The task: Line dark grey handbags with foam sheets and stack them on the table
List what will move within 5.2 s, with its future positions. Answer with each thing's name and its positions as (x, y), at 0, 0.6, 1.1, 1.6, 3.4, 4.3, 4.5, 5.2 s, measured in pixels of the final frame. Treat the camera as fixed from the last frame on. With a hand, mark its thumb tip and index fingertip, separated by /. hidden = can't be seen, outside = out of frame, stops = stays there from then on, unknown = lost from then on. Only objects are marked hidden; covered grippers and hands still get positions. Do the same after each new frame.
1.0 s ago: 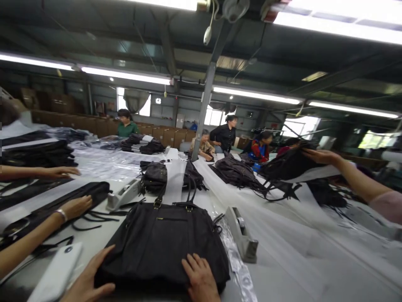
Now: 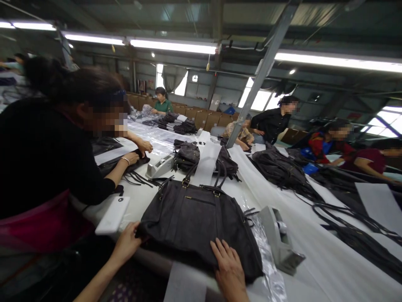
dark grey handbag: (198, 226) (195, 224) (195, 224) (196, 218) (208, 201) (210, 202) (209, 201) (207, 200)
right hand: (222, 268)/(210, 241) (213, 257)/(203, 239) (210, 267)/(209, 241) (259, 255)/(252, 250) unknown

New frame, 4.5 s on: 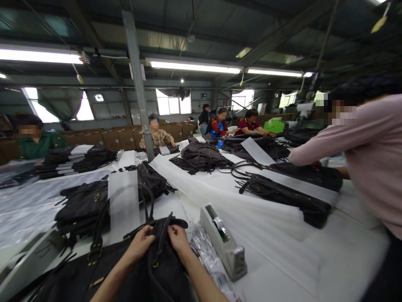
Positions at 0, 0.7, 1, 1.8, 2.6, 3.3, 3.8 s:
dark grey handbag: (116, 273) (116, 270) (116, 268) (120, 271) (123, 287) (132, 281) (129, 279)
left hand: (155, 236)/(156, 233) (155, 229)/(153, 229) (156, 225)/(153, 226) (165, 221)/(161, 226) (161, 231)/(166, 226) (160, 268)/(167, 275) (165, 261)/(168, 266)

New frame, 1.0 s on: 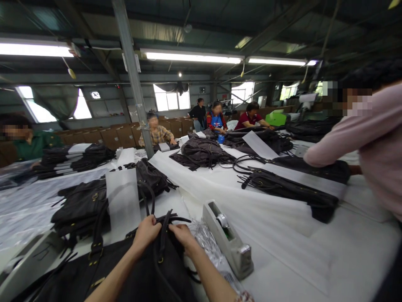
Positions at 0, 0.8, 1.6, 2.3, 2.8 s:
dark grey handbag: (116, 273) (120, 275) (122, 293) (129, 288) (127, 286)
left hand: (158, 225)/(155, 226) (167, 220)/(163, 226) (163, 231)/(168, 226) (162, 272)/(170, 279) (168, 264)/(171, 269)

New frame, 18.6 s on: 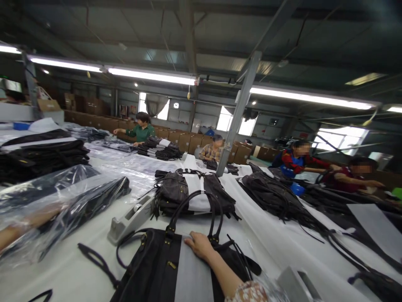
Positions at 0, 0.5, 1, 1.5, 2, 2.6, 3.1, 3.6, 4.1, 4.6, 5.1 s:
white foam strip: (195, 270) (191, 270) (190, 300) outside outside outside outside outside outside outside outside
right hand: (186, 238)/(189, 240) (182, 228)/(183, 230) (188, 292)/(187, 284) outside unknown

